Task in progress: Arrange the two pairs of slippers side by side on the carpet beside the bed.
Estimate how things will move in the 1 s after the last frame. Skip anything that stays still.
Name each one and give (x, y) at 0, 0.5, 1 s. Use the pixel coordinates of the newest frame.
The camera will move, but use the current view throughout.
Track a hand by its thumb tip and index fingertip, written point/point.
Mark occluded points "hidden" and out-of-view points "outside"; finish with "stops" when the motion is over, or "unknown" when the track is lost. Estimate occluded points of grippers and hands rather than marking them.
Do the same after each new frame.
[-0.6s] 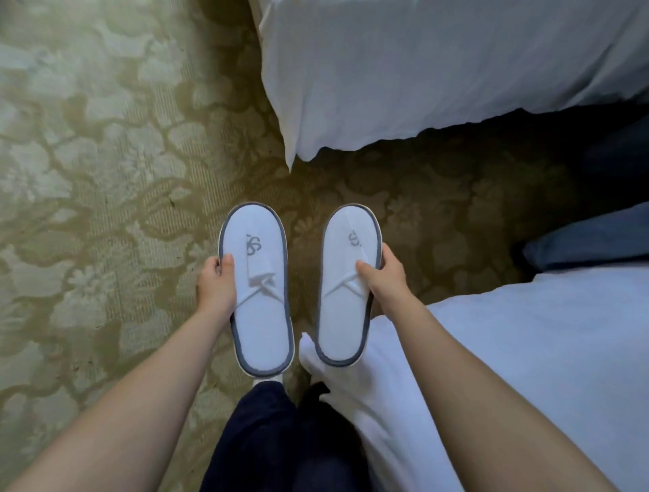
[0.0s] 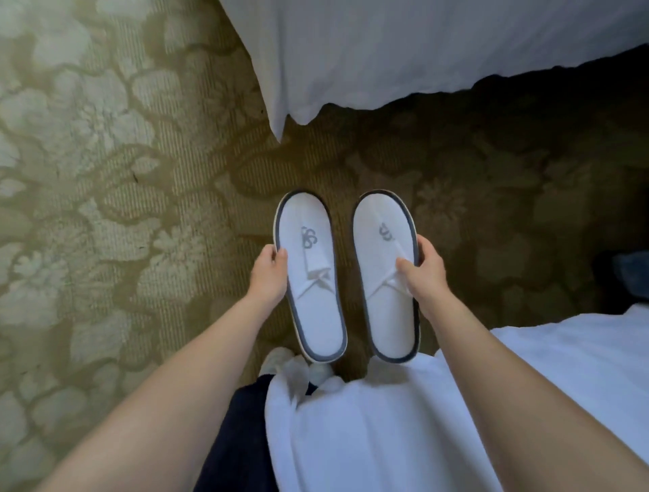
white slippers with gray trim: (310, 276) (328, 285) (332, 295)
white slippers with gray trim: (387, 276) (377, 280) (375, 284)
left hand: (280, 247)/(286, 262) (309, 268)/(310, 267) (312, 284)/(315, 288)
right hand: (398, 253)/(407, 235) (388, 271)/(397, 258) (386, 280)/(396, 265)

